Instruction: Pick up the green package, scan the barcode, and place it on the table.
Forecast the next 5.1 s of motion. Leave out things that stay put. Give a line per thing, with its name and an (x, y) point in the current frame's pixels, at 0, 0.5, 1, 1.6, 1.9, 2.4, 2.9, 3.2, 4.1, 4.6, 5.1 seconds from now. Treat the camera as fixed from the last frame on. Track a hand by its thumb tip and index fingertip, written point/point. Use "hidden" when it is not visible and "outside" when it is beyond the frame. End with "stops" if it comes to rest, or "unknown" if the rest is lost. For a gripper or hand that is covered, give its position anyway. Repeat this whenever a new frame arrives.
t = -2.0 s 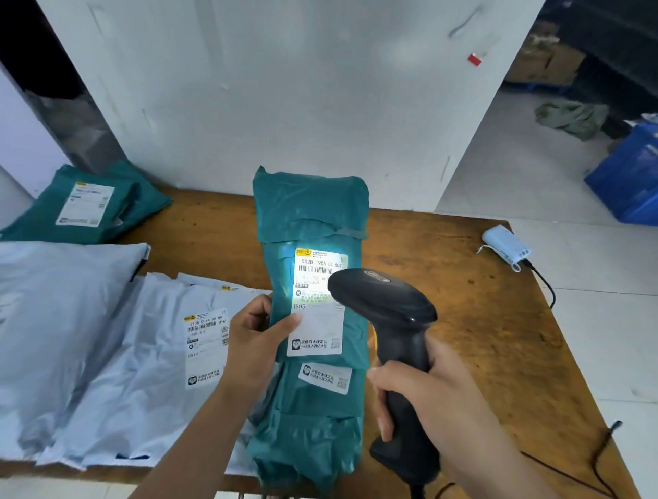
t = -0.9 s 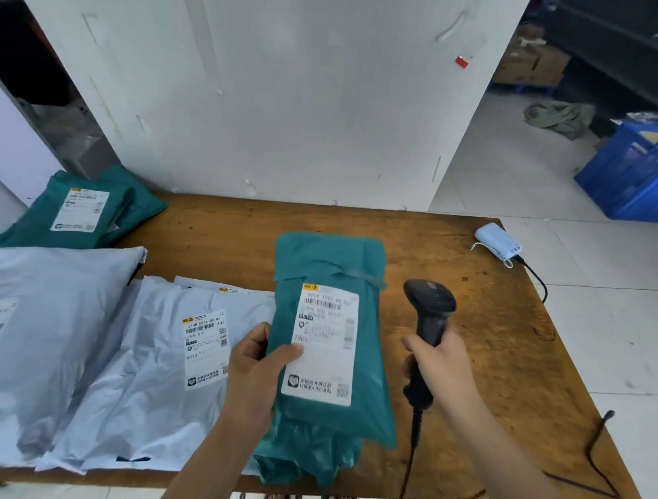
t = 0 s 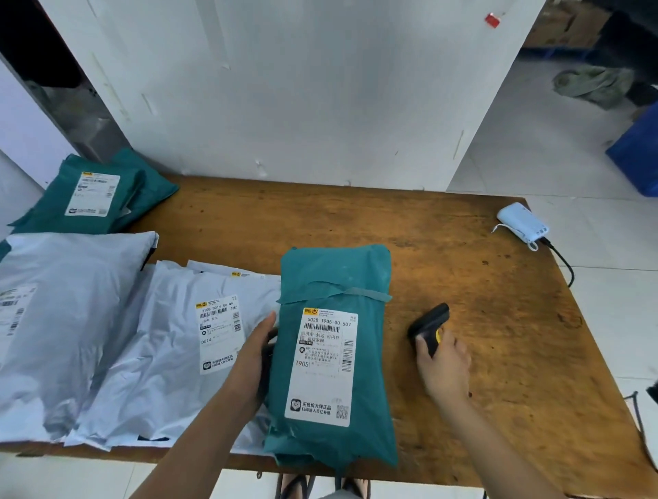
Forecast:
black barcode scanner: (432, 334) (432, 351) stops
large green package with taped flap: (331, 350) (344, 350) (327, 336) (322, 338) stops
stack of green packages: (308, 461) (328, 459) (317, 440) (303, 413) stops
small green package: (87, 196) (87, 196) (87, 196) (87, 196) (87, 196) (87, 196) (87, 196) (82, 204) (77, 128) (329, 133) (460, 245)
green package with folded flap: (146, 185) (146, 185) (146, 185) (146, 185) (146, 185) (146, 185) (146, 185) (143, 177) (97, 50) outside (461, 158)
long green package: (6, 259) (6, 259) (6, 259) (6, 259) (6, 259) (6, 259) (6, 259) (13, 254) outside (246, 223) (422, 345)
left hand: (279, 311)/(305, 327) (318, 334)/(336, 342) (306, 316)/(310, 340) (275, 288)/(266, 287) (192, 258)/(189, 251) outside (28, 198)/(24, 223) (48, 186)/(61, 195) (55, 102)/(57, 91) (321, 103)/(327, 93) (467, 228)/(460, 228)
right hand: (418, 337)/(444, 326) (345, 345)/(335, 348) (326, 333)/(318, 342) (348, 284)/(383, 265) (316, 226)/(312, 221) (152, 199)/(153, 203) (97, 197)/(130, 209) (88, 189)/(107, 200) (71, 101)/(111, 113) (343, 107)/(331, 105) (485, 224)/(474, 234)

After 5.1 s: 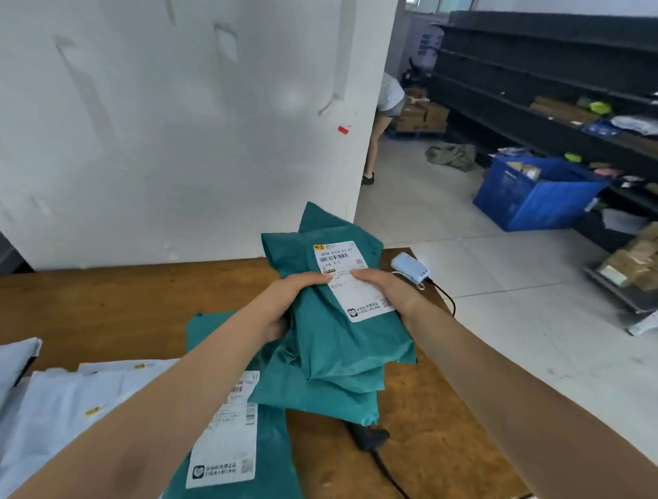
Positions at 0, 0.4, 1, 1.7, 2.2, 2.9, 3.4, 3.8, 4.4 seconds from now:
black barcode scanner: (367, 434) (367, 434) (367, 434) (367, 434) (412, 381) (472, 374) (471, 402) (478, 408) (516, 376)
small green package: (339, 298) (337, 370) (370, 391) (354, 391) (361, 390) (375, 385) (376, 391) (378, 392) (434, 385)
green package with folded flap: (334, 228) (326, 302) (354, 323) (338, 323) (348, 322) stops
long green package: (308, 393) (298, 457) (382, 481) (365, 479) (391, 490) stops
left hand: (335, 285)/(337, 285) (339, 345)/(314, 336) (363, 374)/(352, 364) (315, 372)/(312, 379) (342, 384)/(321, 391) (342, 378)/(341, 383) (333, 397)/(336, 373) (334, 398)/(335, 375) (384, 377)/(388, 367)
right hand: (352, 279)/(345, 288) (347, 355)/(334, 360) (367, 375)/(370, 367) (350, 376)/(358, 365) (388, 397)/(411, 377) (428, 397)/(431, 385) (419, 423)/(422, 410) (424, 426)/(419, 413) (462, 389)/(465, 381)

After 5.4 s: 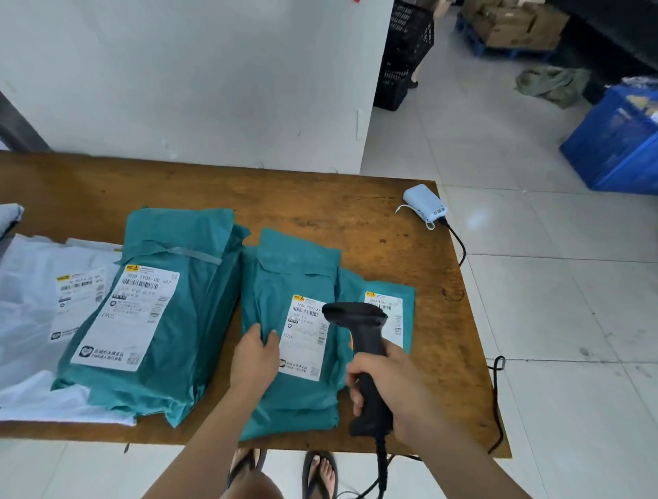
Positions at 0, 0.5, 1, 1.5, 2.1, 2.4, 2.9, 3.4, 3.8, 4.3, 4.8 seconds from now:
black barcode scanner: (366, 355) (358, 363) (350, 364) (441, 354) (472, 364) (426, 351) (322, 361) (321, 361) (407, 328) (449, 352) (436, 318)
green package with folded flap: (296, 319) (292, 329) (289, 329) (312, 303) (377, 333) (371, 326) stops
long green package: (288, 420) (288, 420) (288, 420) (288, 420) (288, 420) (289, 335) (277, 347) (275, 346) (290, 333) (374, 316) (374, 311)
left hand: (271, 331)/(263, 348) (270, 343)/(274, 351) (275, 343)/(279, 343) (305, 304)/(305, 300) (371, 343)/(352, 329) (291, 347)/(256, 333) (280, 369)/(263, 366) (274, 369)/(262, 366) (283, 320)/(287, 308) (355, 340)/(337, 326) (348, 304)/(350, 312)
right hand: (348, 370)/(349, 358) (340, 382)/(347, 375) (330, 384)/(332, 371) (412, 359)/(413, 359) (443, 369)/(452, 374) (396, 361)/(402, 360) (305, 378)/(311, 374) (302, 377)/(307, 371) (391, 339)/(396, 339) (436, 356)/(443, 351) (419, 330)/(449, 304)

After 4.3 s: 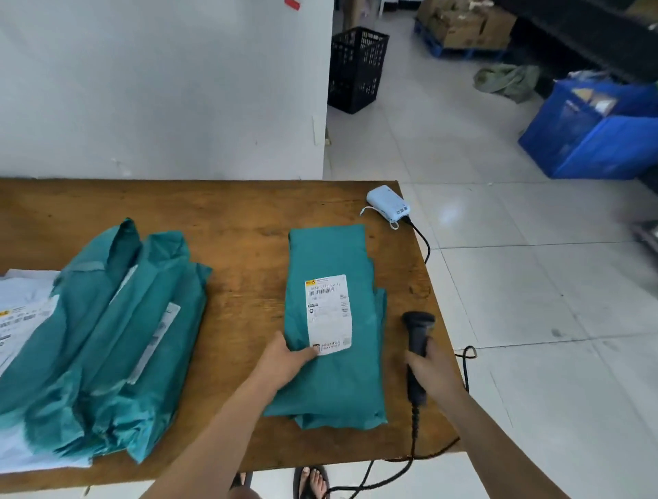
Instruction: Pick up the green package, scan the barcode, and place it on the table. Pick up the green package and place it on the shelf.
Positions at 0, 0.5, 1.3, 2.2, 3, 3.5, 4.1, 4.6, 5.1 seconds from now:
black barcode scanner: (417, 350) (403, 317) (411, 324) stops
green package with folded flap: (376, 345) (376, 345) (374, 335) (393, 278) outside outside outside outside outside
long green package: (329, 324) (328, 320) (333, 326) outside outside outside outside outside outside
left hand: (321, 349)/(302, 336) (311, 312)/(316, 320) (324, 348)/(319, 342) (428, 473)/(447, 412) outside outside outside outside outside
right hand: (404, 355)/(411, 350) (385, 332)/(413, 302) (371, 327)/(362, 346) outside/(462, 462) outside outside (630, 6)/outside outside outside

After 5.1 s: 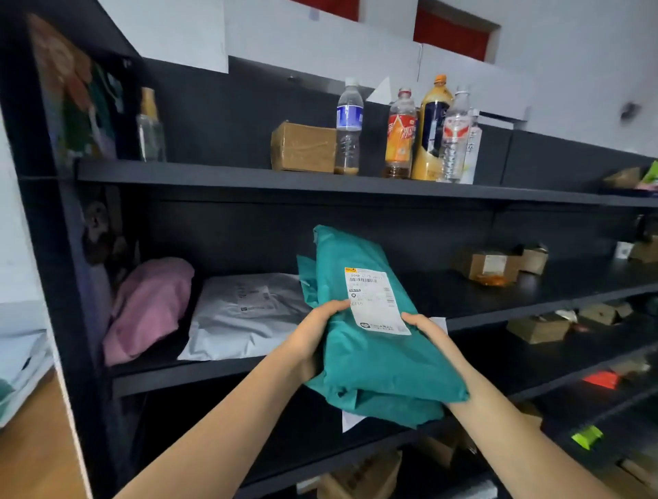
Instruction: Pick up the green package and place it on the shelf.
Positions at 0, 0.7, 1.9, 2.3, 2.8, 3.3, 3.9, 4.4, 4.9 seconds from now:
green package with folded flap: (360, 399) (352, 325) (341, 301) stops
long green package: (378, 319) (347, 280) (327, 275) stops
left hand: (354, 301)/(368, 310) (330, 281)/(333, 283) (209, 330)/(223, 317) unknown
right hand: (399, 313)/(383, 314) (360, 278)/(352, 284) (246, 310)/(231, 284) unknown

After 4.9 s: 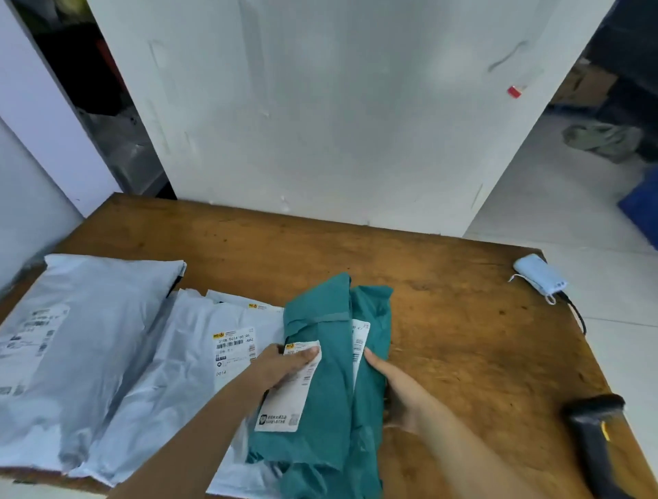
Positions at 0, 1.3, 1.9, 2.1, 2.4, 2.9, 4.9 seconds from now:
large green package with taped flap: (306, 376) outside outside outside outside outside outside
stack of green packages: (360, 401) outside outside outside outside outside (426, 33)
left hand: (325, 351)/(307, 365) outside outside outside outside outside outside
right hand: (355, 353)/(355, 370) outside outside outside outside outside outside/(422, 2)

